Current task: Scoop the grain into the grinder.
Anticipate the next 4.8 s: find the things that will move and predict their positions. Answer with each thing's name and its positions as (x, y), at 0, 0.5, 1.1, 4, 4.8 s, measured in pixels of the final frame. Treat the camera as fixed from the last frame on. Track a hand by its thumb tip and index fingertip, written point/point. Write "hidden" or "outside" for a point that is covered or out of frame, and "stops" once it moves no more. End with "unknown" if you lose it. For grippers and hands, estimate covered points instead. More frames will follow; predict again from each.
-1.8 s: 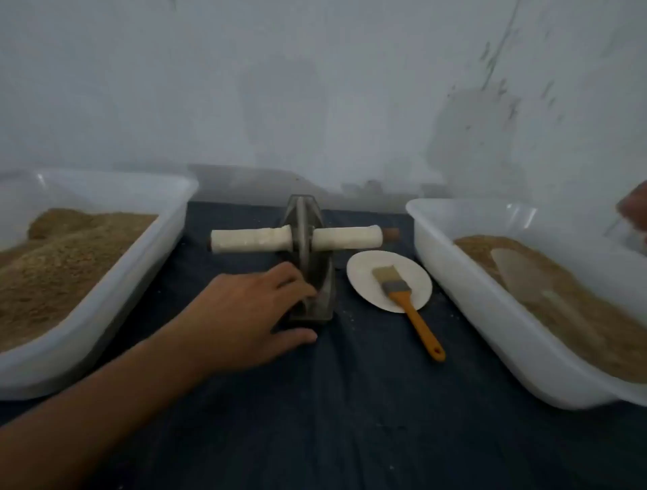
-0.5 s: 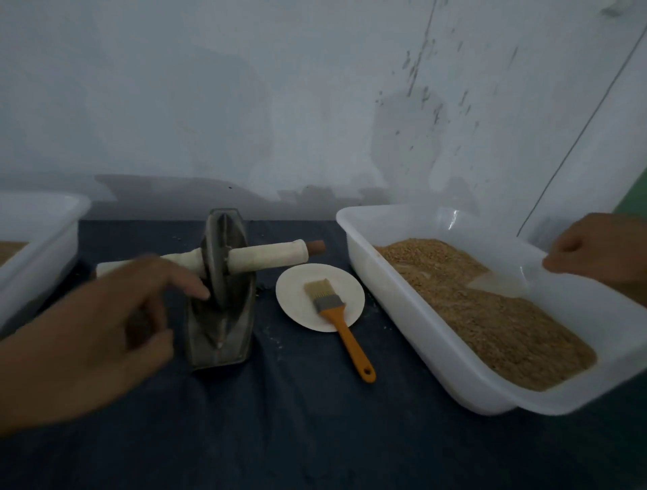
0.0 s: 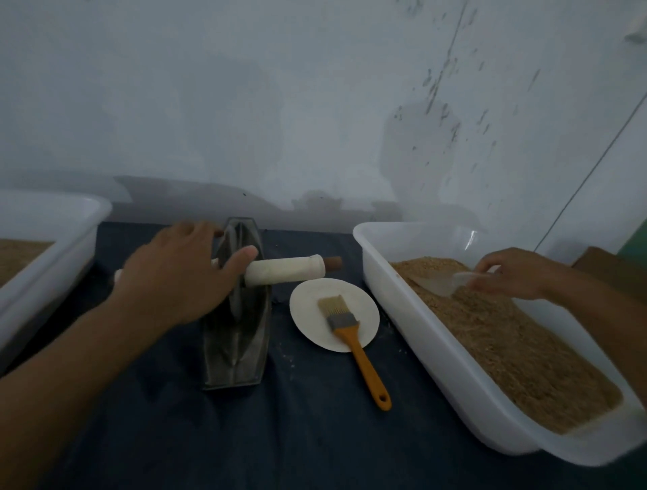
metal grinding wheel with white-wrapped handles: (235, 273) (237, 268) (234, 271) (212, 201) (206, 203)
clear plastic scoop: (447, 282) (418, 276) (430, 261) (437, 297) (451, 246)
left hand: (254, 250)/(218, 239) (247, 253)/(227, 253) (229, 277)/(212, 253) (176, 230)/(169, 217) (176, 235)/(165, 221)
right hand: (464, 282)/(476, 283) (438, 286)/(440, 284) (470, 271)/(467, 276) (487, 302)/(485, 302) (497, 258)/(502, 264)

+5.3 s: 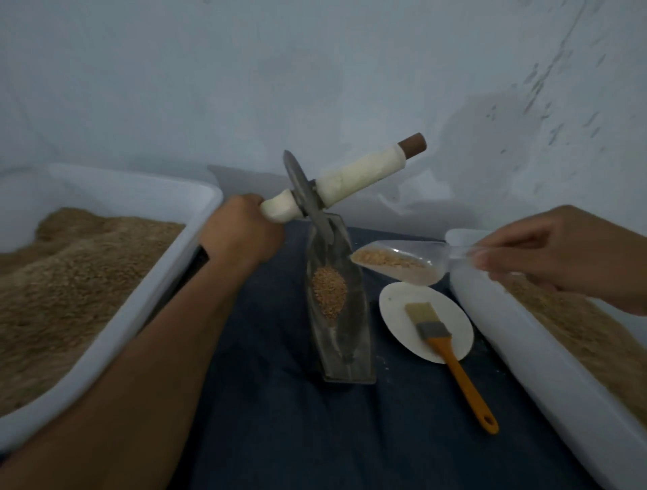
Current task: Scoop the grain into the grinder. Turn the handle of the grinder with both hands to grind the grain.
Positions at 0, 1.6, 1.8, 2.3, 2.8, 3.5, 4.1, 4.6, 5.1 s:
metal grinding wheel with white-wrapped handles: (308, 198) (330, 254) (330, 259) (340, 272) (338, 251) (338, 261) (342, 282) (337, 249) (336, 242)
clear plastic scoop: (412, 262) (551, 317) stops
left hand: (273, 222)/(268, 216) (283, 252)/(284, 247) (281, 258)/(282, 250) (285, 264)/(287, 253) (291, 240)/(293, 233) (286, 258)/(290, 245) (280, 276)/(282, 262) (288, 237)/(290, 228) (288, 233)/(290, 226)
right hand: (477, 250)/(469, 248) (592, 270)/(575, 266) (415, 277)/(402, 226) (368, 288)/(367, 268) (363, 264)/(364, 243) (368, 273)/(370, 257) (377, 307)/(378, 281) (362, 259)/(364, 238) (363, 250)/(363, 235)

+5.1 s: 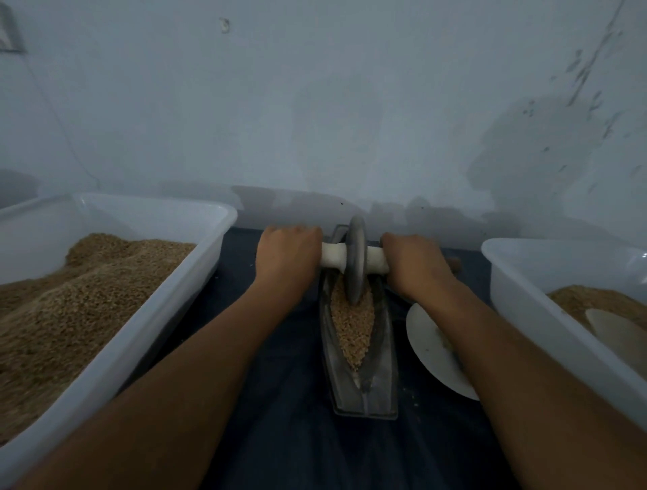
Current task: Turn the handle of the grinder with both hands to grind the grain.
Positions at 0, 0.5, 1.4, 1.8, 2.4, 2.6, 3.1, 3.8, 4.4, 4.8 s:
metal grinding wheel with white-wrapped handles: (356, 259) (361, 291) (365, 298) (360, 285) (359, 284) (360, 284) (360, 284) (360, 281) (359, 277) (357, 275)
left hand: (305, 250)/(307, 243) (305, 286)/(304, 270) (299, 293)/(300, 278) (302, 282)/(304, 271) (304, 280)/(304, 269) (306, 281)/(305, 269) (304, 278)/(305, 269) (305, 273)/(306, 269) (305, 269)/(306, 265) (304, 267)/(305, 264)
right hand: (387, 266)/(387, 250) (399, 306)/(398, 280) (395, 318)/(394, 288) (391, 299)/(392, 273) (389, 299)/(389, 270) (390, 298)/(390, 271) (389, 297)/(389, 269) (389, 292)/(390, 269) (389, 287)/(390, 265) (390, 285)/(390, 264)

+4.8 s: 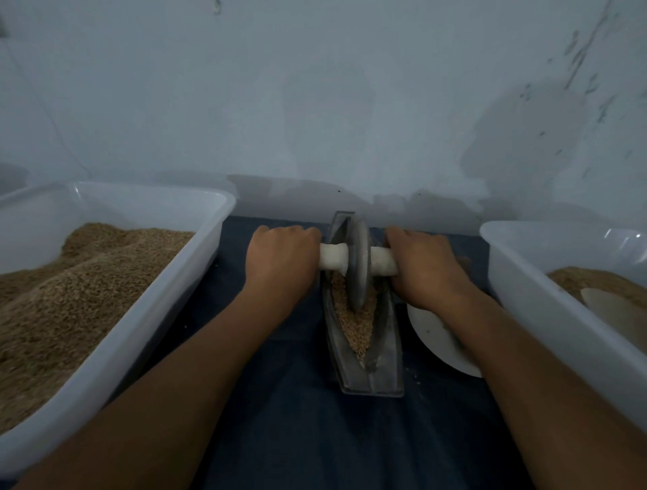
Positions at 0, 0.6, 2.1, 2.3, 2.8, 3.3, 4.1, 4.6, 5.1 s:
metal grinding wheel with white-wrapped handles: (358, 260) (359, 251) (362, 255) (361, 264) (364, 280) (357, 260) (357, 250) (358, 279) (359, 269)
left hand: (305, 253)/(306, 249) (308, 242)/(311, 242) (307, 242)/(312, 240) (307, 254)/(309, 246) (303, 273)/(307, 261) (300, 255)/(302, 251) (305, 243)/(307, 240) (299, 275)/(302, 259) (304, 261)/(306, 252)
right hand: (391, 270)/(391, 248) (389, 262)/(388, 237) (390, 268)/(392, 246) (391, 276)/(397, 256) (418, 304)/(413, 287) (392, 269)/(391, 245) (392, 258)/(392, 239) (399, 286)/(396, 266) (396, 280)/(395, 257)

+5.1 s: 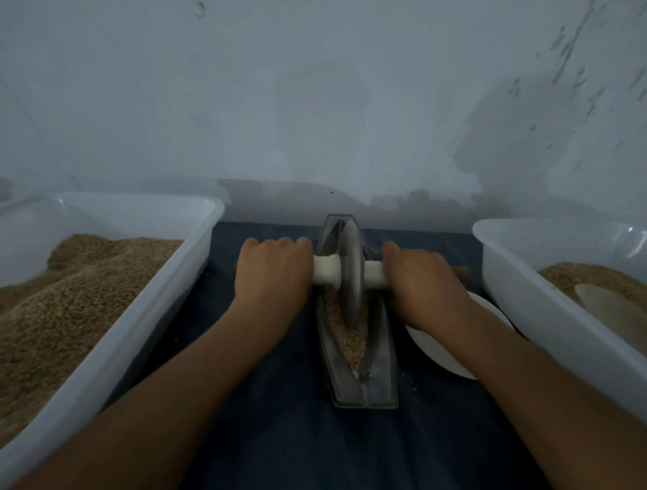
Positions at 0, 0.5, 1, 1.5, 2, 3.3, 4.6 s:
metal grinding wheel with white-wrapped handles: (352, 273) (345, 246) (352, 273) (354, 284) (353, 249) (345, 277) (357, 289)
left hand: (296, 266)/(296, 257) (292, 243)/(297, 240) (291, 270)/(296, 256) (294, 280)/(296, 267) (301, 237)/(304, 240) (291, 278)/(289, 268) (296, 289)/(298, 261)
right hand: (389, 282)/(388, 259) (377, 254)/(376, 232) (390, 280)/(390, 260) (404, 287)/(396, 275) (379, 258)/(381, 240) (393, 281)/(387, 257) (410, 300)/(402, 288)

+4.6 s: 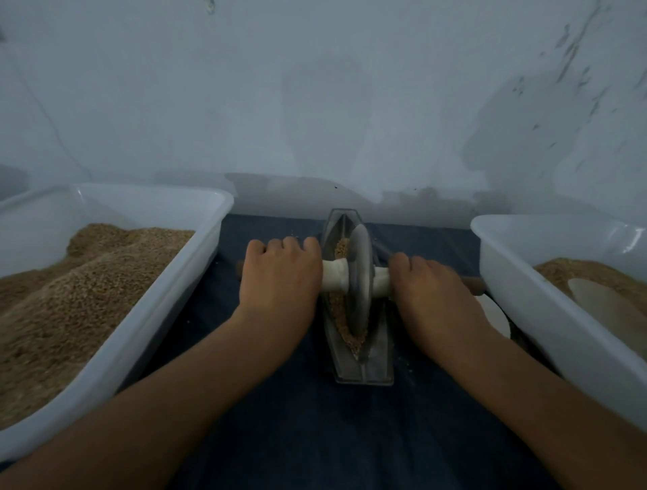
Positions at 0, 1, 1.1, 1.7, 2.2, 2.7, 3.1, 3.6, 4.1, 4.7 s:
metal grinding wheel with white-wrapped handles: (359, 279) (356, 242) (352, 249) (359, 281) (355, 247) (354, 251) (362, 278) (352, 255) (356, 238) (360, 277)
left hand: (302, 279)/(304, 252) (308, 238)/(311, 229) (305, 247)/(308, 233) (302, 285)/(305, 259) (305, 240)/(308, 238) (303, 248)/(308, 237) (308, 278)/(309, 252) (303, 256)/(304, 247) (308, 232)/(312, 225) (308, 286)/(306, 255)
right hand: (409, 290)/(402, 279) (387, 255)/(390, 240) (389, 266)/(390, 244) (403, 287)/(397, 274) (385, 262)/(385, 243) (389, 269)/(388, 244) (402, 297)/(399, 275) (388, 272)/(386, 245) (384, 264)/(385, 250) (403, 291)/(401, 273)

